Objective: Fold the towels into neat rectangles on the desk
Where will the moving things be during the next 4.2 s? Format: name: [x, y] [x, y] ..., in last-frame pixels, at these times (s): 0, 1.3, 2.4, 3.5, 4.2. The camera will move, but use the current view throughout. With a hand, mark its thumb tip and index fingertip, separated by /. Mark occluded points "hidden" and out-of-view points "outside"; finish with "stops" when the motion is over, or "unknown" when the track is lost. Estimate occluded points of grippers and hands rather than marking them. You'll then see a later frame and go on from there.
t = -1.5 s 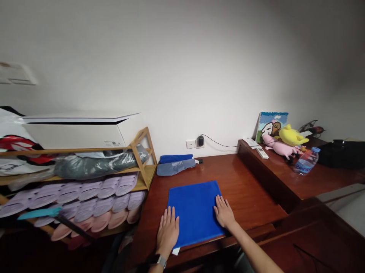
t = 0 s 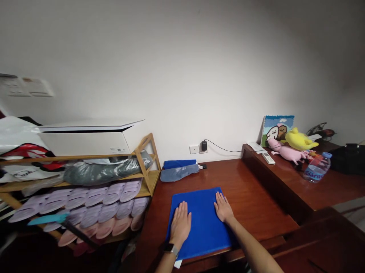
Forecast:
left hand: [191, 213]/[189, 201] [197, 202]/[196, 193] [179, 202]/[177, 194] [178, 212]/[176, 201] [179, 222]/[176, 210]
right hand: [214, 202]/[216, 193] [214, 195]/[215, 187] [215, 201]/[216, 192] [218, 209]/[219, 199] [218, 209]/[219, 199]

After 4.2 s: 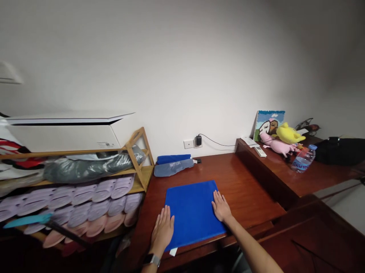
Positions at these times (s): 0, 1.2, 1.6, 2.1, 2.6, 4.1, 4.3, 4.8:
left hand: [173, 216]/[171, 204] [170, 232]/[167, 218] [193, 222]/[191, 208] [177, 237]/[173, 222] [189, 237]/[185, 221] [188, 215]/[186, 204] [170, 223]/[167, 210] [183, 215]/[180, 203]
right hand: [212, 201]/[213, 192] [212, 207]/[213, 198] [213, 217]/[214, 205] [213, 217]/[214, 204] [215, 225]/[216, 211] [211, 211]/[212, 200] [211, 211]/[212, 200] [210, 202]/[211, 193]

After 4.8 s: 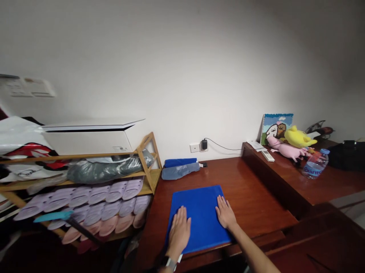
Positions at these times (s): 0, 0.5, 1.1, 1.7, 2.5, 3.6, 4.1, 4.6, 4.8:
bright blue square towel: [197, 218] [197, 218] [197, 218] [197, 218] [197, 218] [197, 218] [197, 218] [198, 216] [205, 212]
left hand: [189, 218]/[187, 206] [189, 216]/[188, 205] [195, 211]/[194, 200] [179, 204]/[178, 194] [207, 196]/[206, 187] [170, 204]/[171, 194] [170, 229]/[167, 217] [163, 209]/[163, 201] [164, 210]/[163, 202]
right hand: [216, 206]/[216, 196] [216, 206]/[217, 197] [215, 198]/[216, 190] [215, 199]/[216, 190] [214, 193]/[214, 186] [216, 206]/[217, 196] [217, 212]/[218, 201] [198, 227]/[199, 213] [206, 221]/[207, 208]

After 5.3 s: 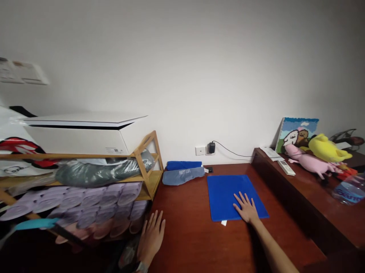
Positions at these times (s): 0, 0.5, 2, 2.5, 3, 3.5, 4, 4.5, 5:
bright blue square towel: [234, 196] [240, 180] [244, 183] stops
grey-blue towel with white lettering: [183, 176] [183, 176] [191, 225] [191, 225] [185, 234] [181, 250] [190, 255] [201, 256] [206, 263]
left hand: [162, 223]/[162, 212] [162, 226]/[163, 212] [161, 222]/[163, 210] [214, 236]/[216, 232] [208, 229]/[209, 230] [211, 239]/[210, 239] [196, 233]/[196, 230] [177, 222]/[177, 216] [129, 209]/[131, 204]
right hand: [235, 204]/[234, 194] [241, 186]/[240, 180] [221, 242]/[216, 229] [223, 234]/[222, 234] [218, 235]/[222, 226] [211, 247]/[214, 233] [222, 238]/[218, 235] [240, 228]/[236, 223] [298, 211]/[291, 205]

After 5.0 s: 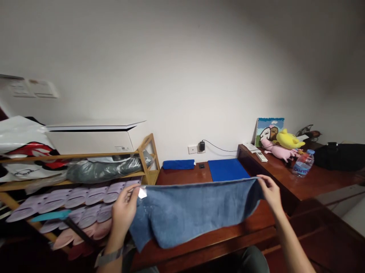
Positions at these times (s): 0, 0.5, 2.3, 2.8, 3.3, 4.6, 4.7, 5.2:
grey-blue towel with white lettering: [197, 210] [203, 206] [199, 204] [205, 204] [202, 218] [203, 222] stops
left hand: [140, 186]/[140, 186] [136, 189]/[138, 188] [145, 192]/[144, 192] [131, 194]/[128, 194] unknown
right hand: [258, 177]/[256, 177] [271, 181]/[270, 180] [274, 161]/[272, 162] [295, 172]/[294, 172] [250, 172]/[249, 171] [237, 195]/[237, 190] [226, 194]/[225, 188] [223, 191]/[224, 185]

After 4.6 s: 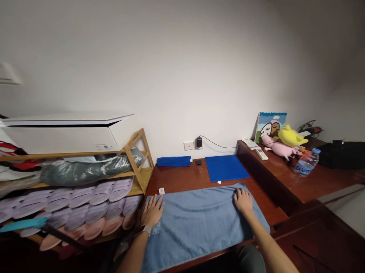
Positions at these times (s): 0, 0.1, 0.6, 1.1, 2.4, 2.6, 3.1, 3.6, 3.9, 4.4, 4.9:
left hand: [163, 204]/[162, 196] [164, 204]/[163, 196] [162, 204]/[161, 196] [157, 206]/[155, 198] [152, 206]/[152, 200] [149, 219]/[151, 209] [143, 233]/[147, 218] [148, 221]/[151, 211] [157, 206]/[157, 199] [155, 203]/[155, 198] [153, 204]/[152, 197]
right hand: [234, 195]/[235, 189] [223, 194]/[222, 187] [221, 190]/[221, 183] [236, 189]/[236, 183] [234, 190]/[233, 184] [236, 196]/[236, 188] [242, 207]/[240, 198] [240, 200]/[238, 193] [232, 190]/[232, 184] [234, 187]/[237, 182] [234, 187]/[238, 182]

